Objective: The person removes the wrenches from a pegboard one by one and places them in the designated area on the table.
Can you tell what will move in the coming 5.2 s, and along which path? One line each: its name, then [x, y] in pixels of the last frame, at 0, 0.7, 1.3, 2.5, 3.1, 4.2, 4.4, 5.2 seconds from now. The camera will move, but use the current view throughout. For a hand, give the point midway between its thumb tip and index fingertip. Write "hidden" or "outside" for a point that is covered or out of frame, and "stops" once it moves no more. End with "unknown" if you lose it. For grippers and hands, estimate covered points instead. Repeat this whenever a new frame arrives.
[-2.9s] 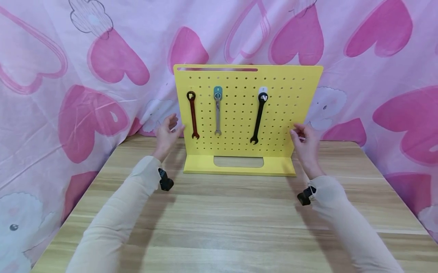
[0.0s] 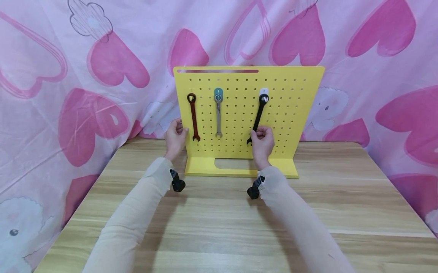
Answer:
black wrench: [258, 119] [258, 119] [259, 120] [260, 122] [261, 123] [263, 128] stops
right hand: [256, 130] [257, 130] [258, 132] [260, 133] [261, 135] [264, 139] stops

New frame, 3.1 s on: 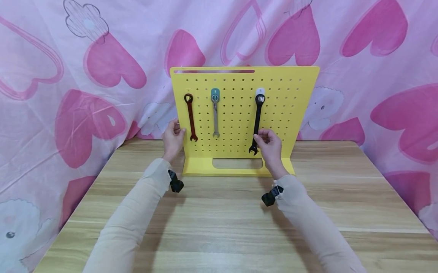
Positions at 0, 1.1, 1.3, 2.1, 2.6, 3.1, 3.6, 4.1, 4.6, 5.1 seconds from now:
black wrench: [257, 123] [260, 127] [260, 128] [261, 130] [263, 128] [272, 130] [293, 135] [312, 146] [315, 156] [317, 165]
right hand: [258, 134] [261, 138] [261, 139] [262, 140] [265, 138] [274, 140] [295, 145] [313, 154] unknown

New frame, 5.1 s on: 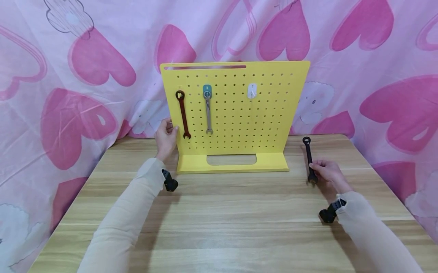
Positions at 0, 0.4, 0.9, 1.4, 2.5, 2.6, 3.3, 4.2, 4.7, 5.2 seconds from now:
right hand: [313, 167] [312, 169] [313, 171] [313, 172] [312, 173] [312, 173] [313, 159] [253, 135] [228, 131] [220, 127]

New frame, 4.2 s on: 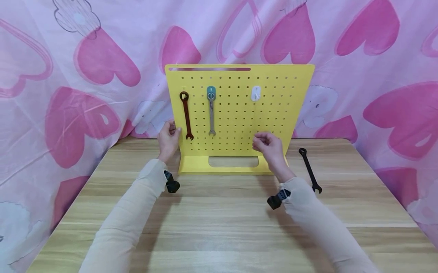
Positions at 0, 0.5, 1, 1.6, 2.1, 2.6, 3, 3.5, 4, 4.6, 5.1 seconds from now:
right hand: [256, 137] [231, 132] [223, 128] [216, 124] [214, 124] [211, 125] [210, 125] [209, 126] [211, 127] [213, 130] [214, 132]

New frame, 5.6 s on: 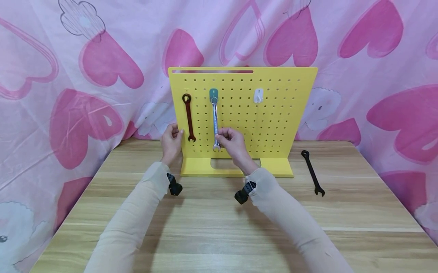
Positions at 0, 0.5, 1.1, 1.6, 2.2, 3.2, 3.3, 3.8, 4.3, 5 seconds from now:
silver wrench: [216, 124] [216, 125] [215, 123] [223, 125] [239, 131] [278, 139] [281, 139] [296, 142] [312, 145] [326, 158]
right hand: [217, 136] [216, 136] [216, 136] [223, 138] [239, 144] [277, 150] [279, 150] [295, 153] [311, 155] [327, 168]

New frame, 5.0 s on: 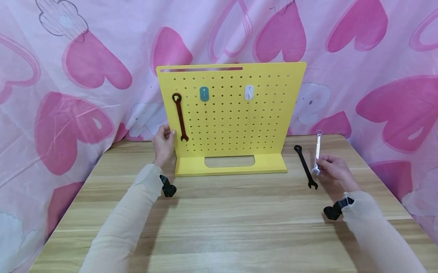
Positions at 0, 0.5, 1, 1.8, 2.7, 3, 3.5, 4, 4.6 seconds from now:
silver wrench: [318, 152] [319, 160] [317, 162] stops
right hand: [319, 162] [322, 170] [321, 171] [320, 171] [321, 172] [322, 172] [325, 158] [297, 142] [252, 136]

